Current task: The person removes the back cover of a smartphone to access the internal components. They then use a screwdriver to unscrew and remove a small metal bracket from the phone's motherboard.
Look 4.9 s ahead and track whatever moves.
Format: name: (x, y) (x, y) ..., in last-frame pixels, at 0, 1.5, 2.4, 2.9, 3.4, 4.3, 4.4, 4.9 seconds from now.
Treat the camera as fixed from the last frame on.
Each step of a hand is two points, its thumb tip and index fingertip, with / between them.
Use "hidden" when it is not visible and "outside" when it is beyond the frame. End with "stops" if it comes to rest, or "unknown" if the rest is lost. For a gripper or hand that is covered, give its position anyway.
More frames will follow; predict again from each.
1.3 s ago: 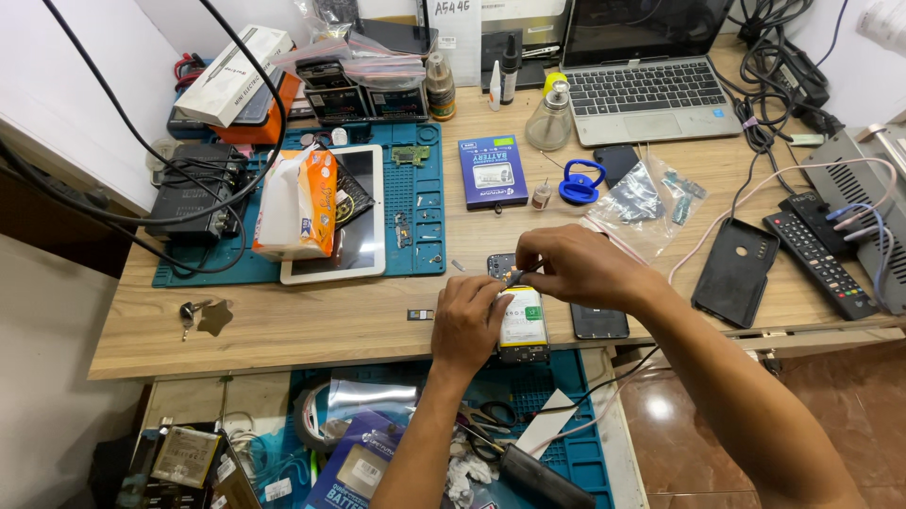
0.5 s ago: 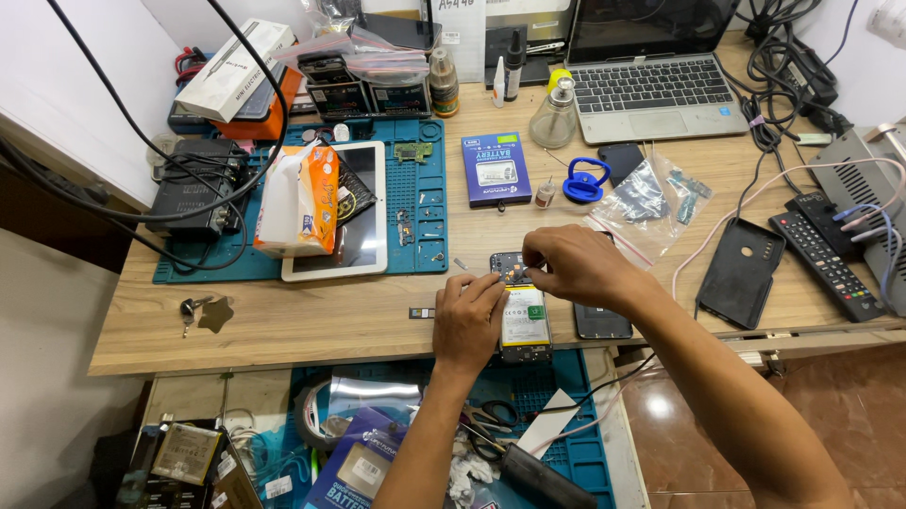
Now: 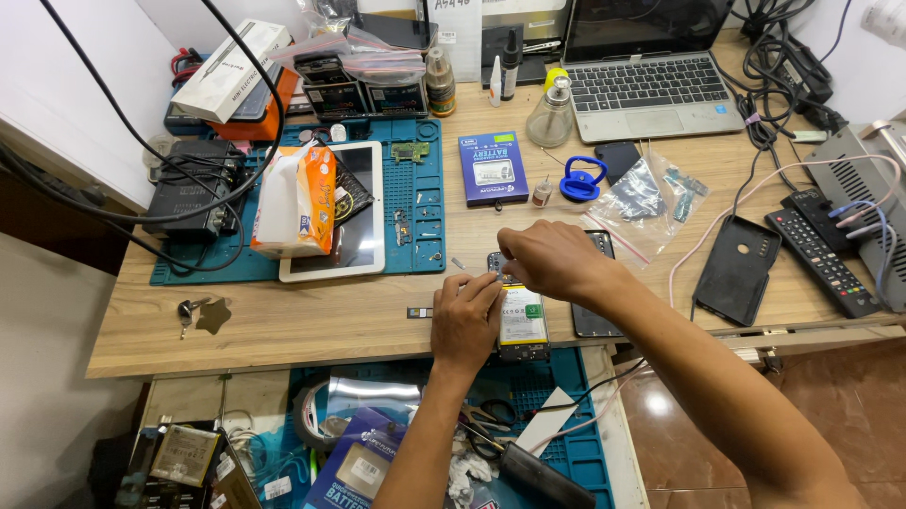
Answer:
left hand: (501, 292)/(501, 285) (502, 292)/(502, 285) (503, 292)/(502, 284) (500, 290)/(499, 283) (498, 288)/(496, 280) (495, 289)/(494, 282) (494, 290)/(494, 282) (539, 312)/(536, 313)
right hand: (513, 267)/(514, 258) (515, 275)/(515, 254) (522, 269)/(508, 250) (524, 270)/(510, 252) (518, 270)/(512, 261) (513, 272)/(516, 272) (512, 271)/(504, 276) (502, 265)/(491, 248)

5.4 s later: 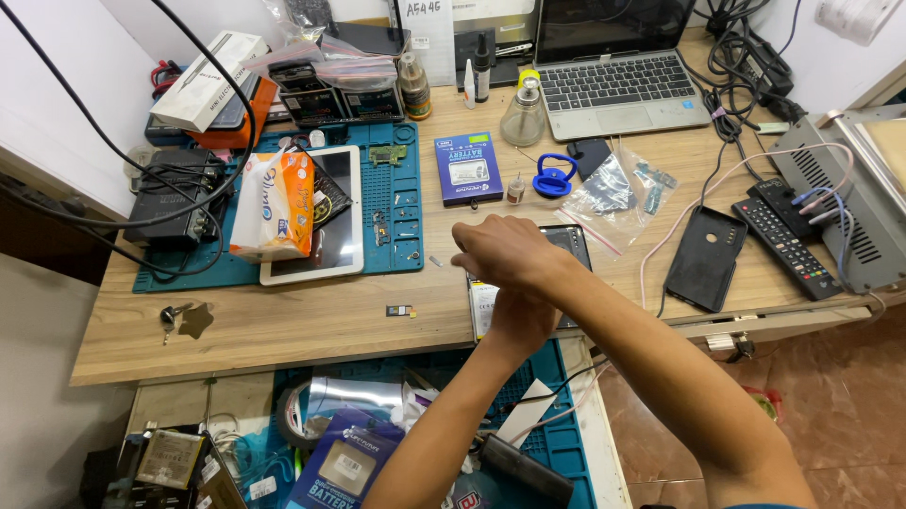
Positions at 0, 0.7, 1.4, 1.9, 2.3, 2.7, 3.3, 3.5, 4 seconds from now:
small precision screwdriver: (473, 253) (480, 255) (481, 256) (477, 259) (476, 260) (481, 259) (485, 242) stops
left hand: (552, 294)/(541, 315) (479, 293)/(466, 281) (477, 289)/(465, 279) (472, 287)/(467, 276) (473, 289)/(467, 275) (471, 284)/(466, 276) (469, 281)/(465, 287) (476, 286)/(470, 290) (474, 287)/(471, 290)
right hand: (465, 258)/(471, 249) (474, 265)/(470, 244) (479, 268)/(470, 246) (477, 267)/(466, 248) (480, 265)/(467, 249) (484, 263)/(478, 252) (485, 240)/(488, 241) (476, 246)/(484, 246) (474, 244)/(484, 245)

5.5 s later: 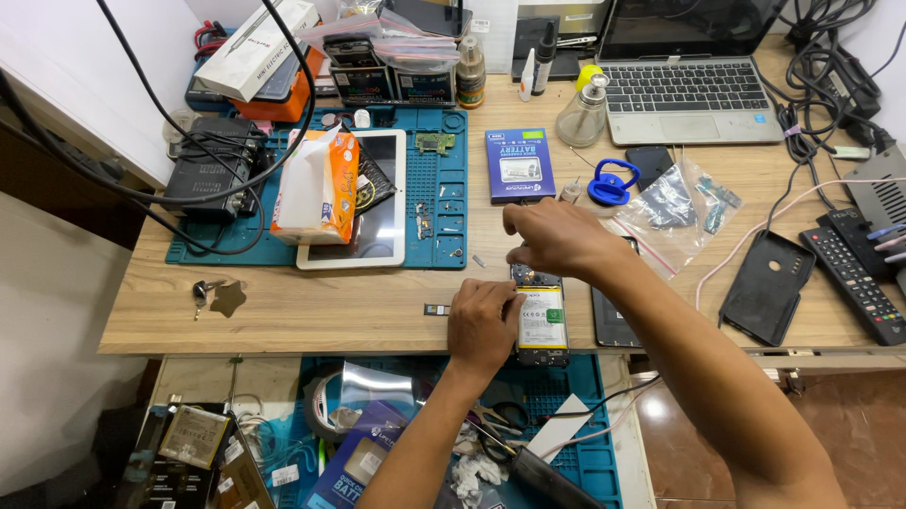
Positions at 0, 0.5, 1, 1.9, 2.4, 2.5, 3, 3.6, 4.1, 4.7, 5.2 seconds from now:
small precision screwdriver: (521, 247) (523, 246) (527, 248) (528, 253) (533, 252) (533, 253) (542, 252) (560, 257) (539, 251) (525, 242) (533, 239)
left hand: (520, 294)/(517, 294) (520, 294)/(518, 293) (521, 294)/(516, 294) (517, 289)/(515, 292) (502, 273)/(507, 275) (502, 277)/(507, 272) (507, 281)/(503, 264) (515, 288)/(519, 284) (515, 294)/(521, 291) (589, 301)/(590, 305) (575, 308)/(575, 308)
right hand: (520, 254)/(518, 237) (519, 252)/(520, 233) (520, 256)/(520, 234) (532, 255)/(518, 233) (532, 257)/(521, 241) (528, 258)/(526, 240) (539, 259)/(538, 249) (555, 257)/(560, 258) (533, 261)/(537, 247) (524, 256)/(524, 242) (526, 260)/(533, 236)

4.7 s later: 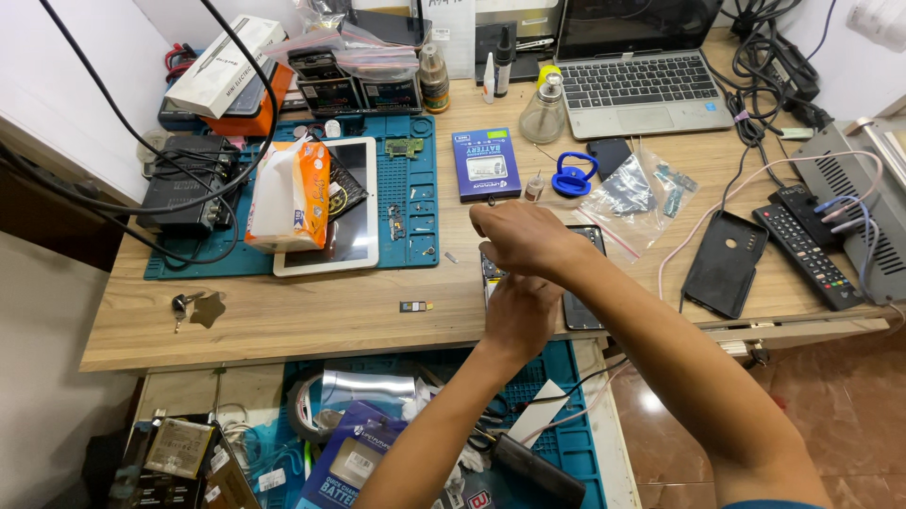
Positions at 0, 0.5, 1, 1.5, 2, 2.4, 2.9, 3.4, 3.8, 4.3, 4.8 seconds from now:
small precision screwdriver: (488, 233) (496, 229) (501, 233) (500, 238) (504, 240) (509, 247) (525, 247) (541, 243) (540, 240) (530, 231) (531, 221)
left hand: (554, 286)/(556, 289) (541, 293)/(542, 293) (505, 281)/(494, 263) (504, 280)/(492, 264) (503, 278)/(491, 264) (498, 274)/(490, 261) (496, 273)/(493, 277) (499, 274)/(495, 280) (500, 274)/(496, 279) (503, 275)/(496, 281) (589, 288)/(586, 279)
right hand: (489, 247)/(488, 233) (490, 250)/(496, 227) (497, 247)/(506, 233) (501, 241)/(503, 224) (506, 242)/(510, 232) (514, 247)/(511, 239) (537, 240)/(535, 239) (549, 237)/(558, 241) (549, 237)/(554, 239) (531, 225)/(535, 220) (534, 234)/(532, 222)

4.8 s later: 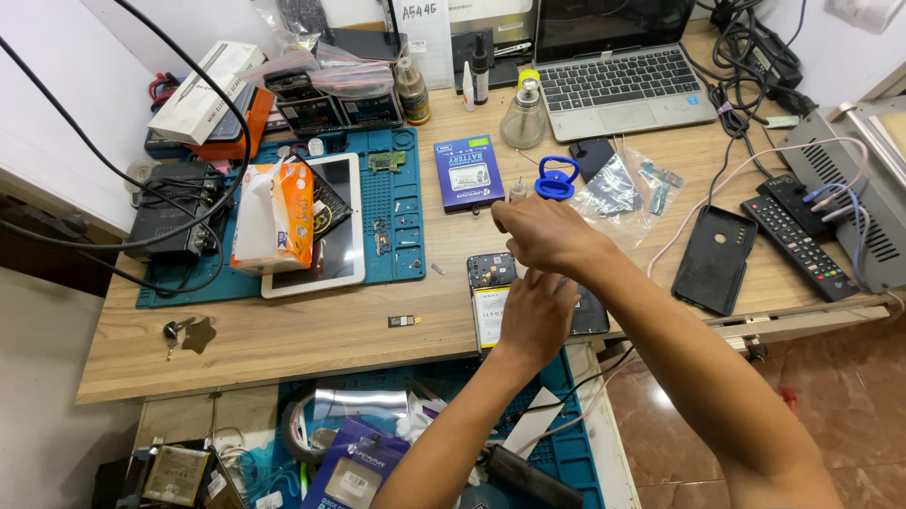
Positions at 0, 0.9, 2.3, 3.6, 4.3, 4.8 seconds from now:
left hand: (573, 293)/(570, 285) (514, 281)/(488, 256) (510, 278)/(488, 257) (492, 275)/(487, 278) (509, 281)/(504, 288) (570, 300)/(559, 285)
right hand: (514, 243)/(511, 231) (518, 236)/(511, 225) (518, 242)/(513, 229) (522, 237)/(523, 239) (502, 239)/(492, 226) (492, 240)/(503, 231)

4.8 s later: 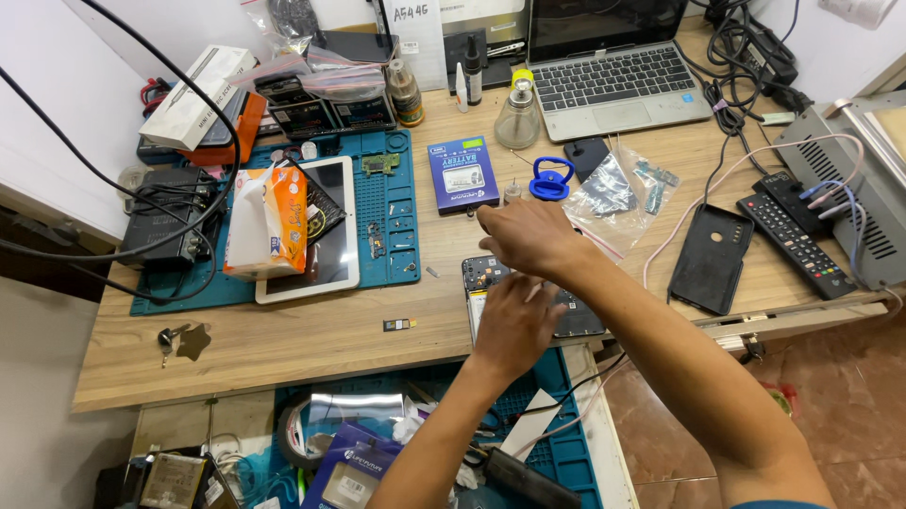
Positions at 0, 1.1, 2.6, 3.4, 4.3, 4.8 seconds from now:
small precision screwdriver: (494, 230) (503, 239) (493, 254) (487, 241) (479, 231) (492, 248)
left hand: (565, 303)/(555, 288) (492, 282)/(476, 258) (482, 272)/(478, 271) (481, 274)/(478, 280) (472, 278)/(467, 254) (463, 282)/(461, 253)
right hand: (487, 243)/(497, 234) (505, 239)/(491, 219) (498, 250)/(498, 247) (491, 243)/(494, 241) (482, 241)/(489, 225) (491, 236)/(500, 234)

